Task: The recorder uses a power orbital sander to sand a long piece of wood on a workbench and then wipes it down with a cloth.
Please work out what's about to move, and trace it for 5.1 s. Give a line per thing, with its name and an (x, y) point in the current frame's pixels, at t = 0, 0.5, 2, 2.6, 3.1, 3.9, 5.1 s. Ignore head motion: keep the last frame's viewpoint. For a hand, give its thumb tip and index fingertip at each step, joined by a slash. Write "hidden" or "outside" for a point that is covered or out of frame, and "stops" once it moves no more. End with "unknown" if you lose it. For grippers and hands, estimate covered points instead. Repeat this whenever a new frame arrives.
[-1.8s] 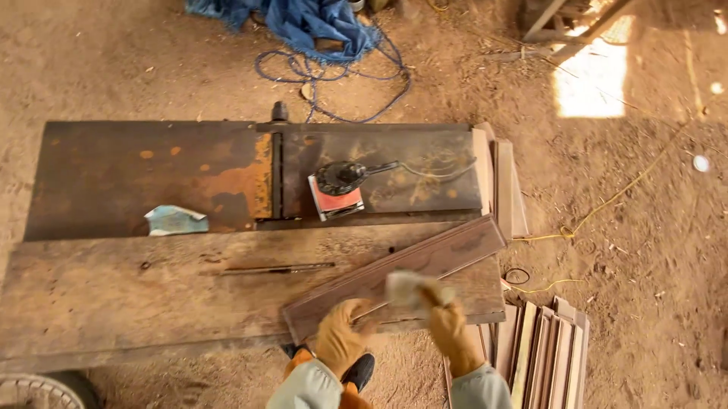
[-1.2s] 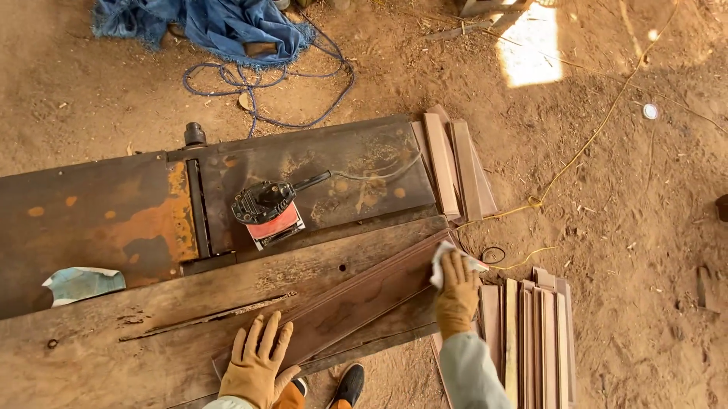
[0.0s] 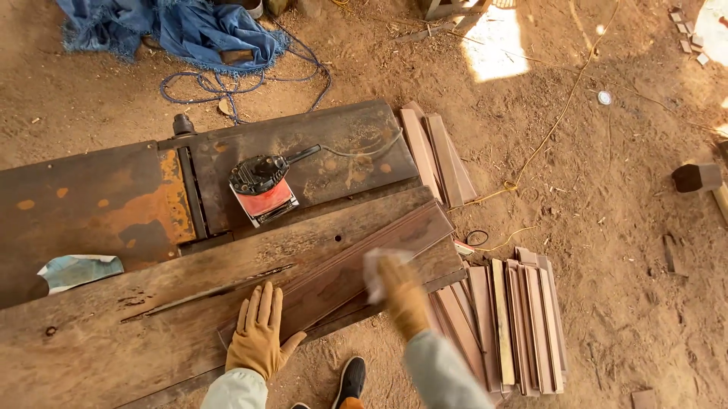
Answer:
dark reddish-brown wooden plank: (339, 278) (344, 285) (351, 297) (345, 298) stops
white folded sandpaper sheet: (384, 273) (410, 257) (422, 247) (359, 284) (337, 298) (446, 241) (340, 297)
left hand: (303, 331)/(275, 288) (307, 342)/(280, 297) (304, 348)/(283, 301) (301, 348)/(279, 302) (299, 347)/(277, 300) (301, 343)/(279, 298) (292, 340)/(274, 295)
right hand: (377, 274)/(372, 267) (411, 273)/(401, 249) (416, 273)/(395, 259) (376, 279)/(364, 267) (356, 301)/(332, 277) (426, 264)/(414, 236) (351, 291)/(350, 277)

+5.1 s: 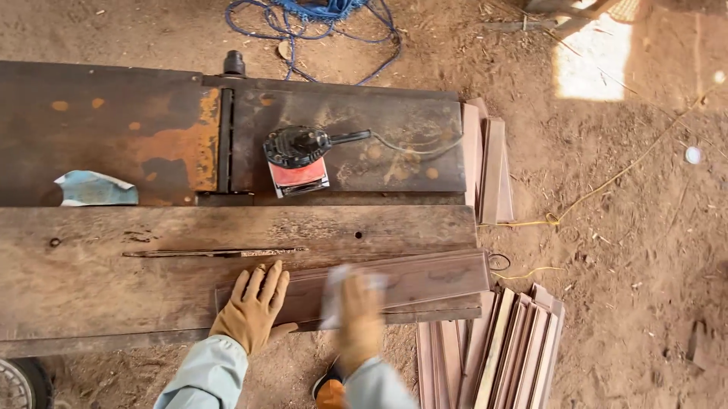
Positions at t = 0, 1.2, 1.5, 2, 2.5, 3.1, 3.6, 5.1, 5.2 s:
white folded sandpaper sheet: (347, 293) (427, 295) (370, 311) (317, 306) (316, 300) (408, 274) (393, 294) (407, 314) (424, 310)
right hand: (360, 291)/(363, 274) (424, 299)/(420, 281) (396, 323)/(383, 295) (355, 314)/(327, 285) (329, 312)/(309, 281) (414, 292)/(401, 258) (396, 315)/(386, 281) (398, 327)/(385, 317) (423, 326)/(405, 312)

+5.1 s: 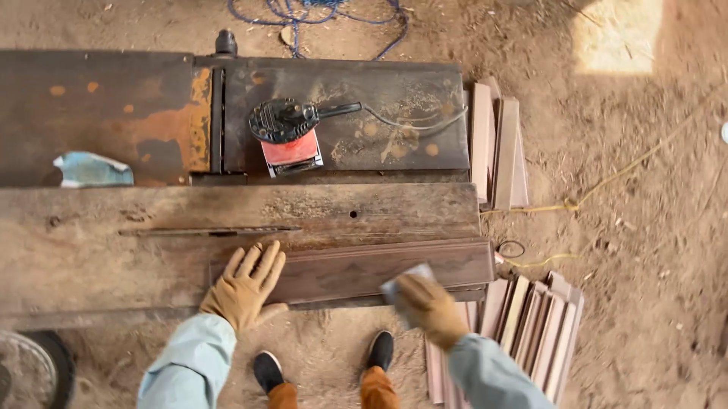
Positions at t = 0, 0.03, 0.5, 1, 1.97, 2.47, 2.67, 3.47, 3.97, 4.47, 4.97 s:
dark reddish-brown wooden plank: (354, 272) (352, 270) (376, 268) (369, 268) (367, 269) (365, 263) (365, 272) (359, 267) (365, 268) (362, 268) (356, 270)
white folded sandpaper sheet: (407, 289) (424, 285) (395, 289) (418, 290) (445, 287) (459, 255) (366, 283) (413, 257) (424, 258) (336, 282) (385, 288)
left hand: (287, 306)/(283, 250) (285, 305)/(281, 249) (342, 257)/(315, 236) (338, 258)/(316, 239) (334, 257)/(311, 238) (332, 254)/(310, 233) (303, 276)/(266, 238) (247, 309)/(232, 239) (245, 310)/(233, 238) (243, 314)/(238, 241) (229, 314)/(230, 242)
right hand: (398, 301)/(385, 291) (424, 301)/(405, 287) (397, 304)/(386, 288) (423, 284)/(421, 282) (435, 286)/(434, 277) (456, 263)/(449, 252) (373, 286)/(356, 279) (397, 262)/(394, 243) (412, 278)/(402, 245) (329, 295)/(316, 269) (362, 282)/(365, 275)

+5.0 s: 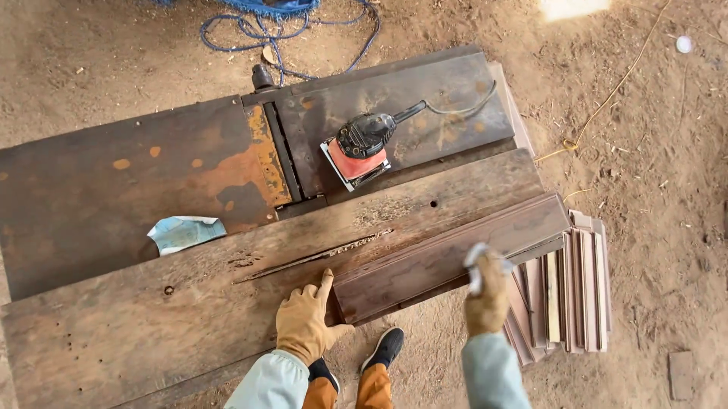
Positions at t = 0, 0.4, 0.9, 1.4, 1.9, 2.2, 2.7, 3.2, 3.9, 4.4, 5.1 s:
dark reddish-brown wooden plank: (453, 259) (458, 259) (458, 260) (461, 259) (461, 259) (461, 254) (466, 247) (466, 252) (460, 248) (452, 249) (458, 246)
white folded sandpaper sheet: (482, 267) (420, 273) (444, 259) (386, 313) (363, 306) (386, 298) (372, 298) (358, 306) (446, 272) (457, 258) (390, 301)
left hand: (352, 333)/(326, 269) (356, 330)/(329, 270) (359, 331)/(331, 271) (357, 329)/(333, 270) (348, 324)/(332, 269) (347, 322)/(332, 267) (337, 291)/(342, 268) (351, 275)/(335, 278) (350, 277)/(331, 278) (347, 276)/(327, 275) (351, 279)/(329, 272)
right hand: (459, 268)/(459, 261) (416, 285)/(403, 262) (438, 272)/(424, 251) (375, 324)/(363, 307) (373, 320)/(349, 312) (390, 317)/(365, 309) (375, 318)/(356, 310) (374, 328)/(345, 314) (442, 289)/(428, 270) (461, 277)/(442, 255) (411, 305)/(392, 274)

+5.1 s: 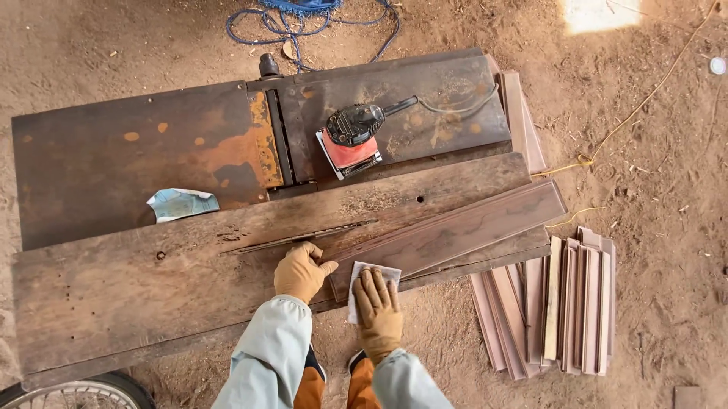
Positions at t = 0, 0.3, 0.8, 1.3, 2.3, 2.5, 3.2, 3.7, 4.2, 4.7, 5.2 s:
dark reddish-brown wooden plank: (448, 241) (448, 238) (442, 239) (444, 232) (431, 248) (425, 249) (433, 254) (430, 252) (423, 251) (424, 254) (411, 256)
white folded sandpaper sheet: (373, 290) (422, 267) (369, 288) (349, 297) (425, 266) (537, 215) (413, 241) (372, 253) (380, 247) (413, 238) (422, 234)
left hand: (337, 265)/(318, 257) (337, 264)/(317, 259) (335, 263)/(315, 257) (334, 261)/(315, 255) (329, 262)/(310, 262) (321, 268)/(304, 268) (402, 318)/(385, 279) (392, 297)/(390, 278) (384, 290)/(393, 276) (391, 302)/(388, 278) (372, 307)/(378, 281)
right hand: (395, 296)/(376, 263) (426, 288)/(410, 252) (378, 286)/(365, 257) (353, 303)/(337, 277) (450, 272)/(432, 248) (525, 221)/(518, 207) (414, 249)/(400, 242) (368, 265)/(359, 259) (367, 260)/(359, 257) (410, 247)/(399, 242) (420, 235)/(411, 228)

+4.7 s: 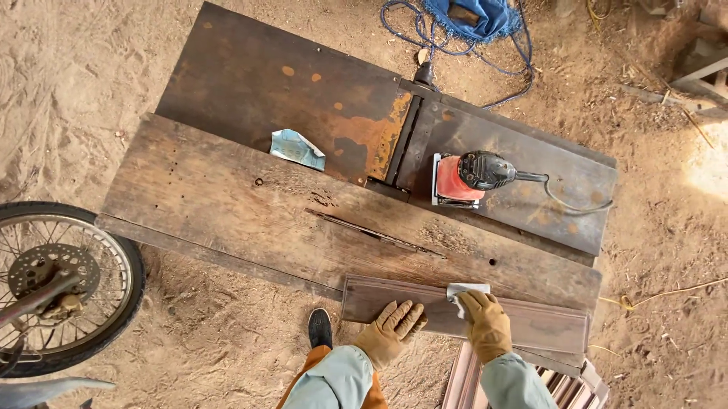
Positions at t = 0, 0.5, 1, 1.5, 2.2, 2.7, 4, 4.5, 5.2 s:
dark reddish-brown wooden plank: (465, 315) (452, 310) (439, 312) (441, 311) (462, 311) (467, 313) (436, 312) (435, 317) (446, 320)
white folded sandpaper sheet: (466, 298) (474, 298) (466, 298) (529, 309) (494, 300) (391, 294) (463, 299) (493, 316) (500, 319)
left hand: (413, 338)/(420, 317) (393, 333)/(412, 314) (392, 327)/(398, 314) (396, 324)/(424, 311) (393, 316)/(425, 308) (365, 308)/(372, 285) (382, 317)/(402, 303) (396, 339)/(415, 317) (411, 338)/(433, 308)
right hand: (460, 303)/(452, 293) (474, 298)/(465, 286) (465, 306)/(458, 298) (524, 315)/(517, 304) (489, 304)/(484, 295) (386, 318)/(373, 298) (464, 314)/(456, 296) (488, 316)/(483, 305) (516, 336)/(507, 302)

